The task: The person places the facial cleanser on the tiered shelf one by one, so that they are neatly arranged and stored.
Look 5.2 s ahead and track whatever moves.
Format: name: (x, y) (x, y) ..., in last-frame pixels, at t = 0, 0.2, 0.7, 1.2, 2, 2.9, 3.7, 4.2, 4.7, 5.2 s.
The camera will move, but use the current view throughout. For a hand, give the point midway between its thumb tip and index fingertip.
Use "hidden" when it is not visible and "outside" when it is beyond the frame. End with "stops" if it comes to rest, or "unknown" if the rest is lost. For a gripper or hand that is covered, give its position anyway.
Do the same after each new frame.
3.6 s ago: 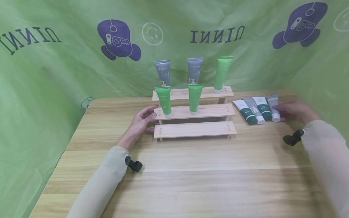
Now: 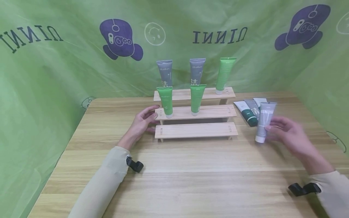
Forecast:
gray cleanser tube with white cap: (264, 122) (260, 121) (249, 116) (242, 109) (229, 99) (223, 99) stops
right hand: (268, 125) (264, 124) (253, 118) (244, 111) (231, 101) (226, 100) (225, 100) (225, 100) (226, 100) (235, 107)

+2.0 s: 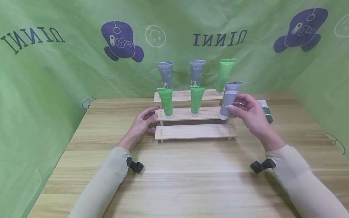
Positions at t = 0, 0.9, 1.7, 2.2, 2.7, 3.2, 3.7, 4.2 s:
right hand: (231, 102) (225, 102) (225, 101) (224, 101) (225, 102) (235, 109) (253, 121) (267, 134)

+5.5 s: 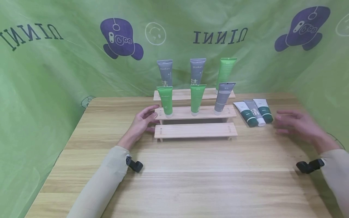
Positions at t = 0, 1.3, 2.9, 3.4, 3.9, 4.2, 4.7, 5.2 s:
white and dark green cleanser tube: (264, 110) (264, 110) (263, 110) (265, 111) (272, 113) (274, 116) (271, 122) (245, 131)
right hand: (279, 116) (269, 108) (268, 109) (267, 112) (274, 113) (277, 117) (276, 123) (250, 132)

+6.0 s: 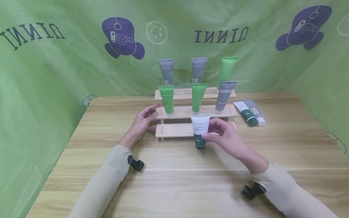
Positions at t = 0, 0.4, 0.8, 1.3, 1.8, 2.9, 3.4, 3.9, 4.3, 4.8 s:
white and dark green cleanser tube: (200, 132) (188, 128) (176, 124) (167, 121) stops
right hand: (204, 132) (190, 128) (179, 125) (170, 122) (169, 122) (170, 123) (174, 125) (186, 132) (200, 141) (222, 154)

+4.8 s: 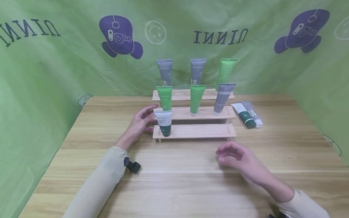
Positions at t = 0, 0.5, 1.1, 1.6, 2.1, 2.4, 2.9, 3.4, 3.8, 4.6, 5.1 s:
right hand: (220, 156) (245, 153) (267, 142) (274, 131) (272, 115) (269, 112) (259, 109) (257, 110) stops

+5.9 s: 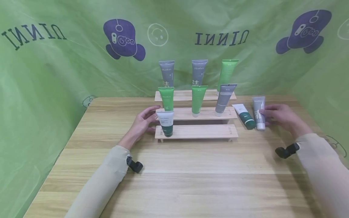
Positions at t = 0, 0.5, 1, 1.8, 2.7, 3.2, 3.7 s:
gray-blue cleanser tube with large characters: (260, 113) (263, 114) (267, 121) (246, 135) (211, 129) (201, 121) (197, 120)
right hand: (263, 110) (267, 113) (270, 120) (248, 135) (214, 128) (204, 119) (199, 119)

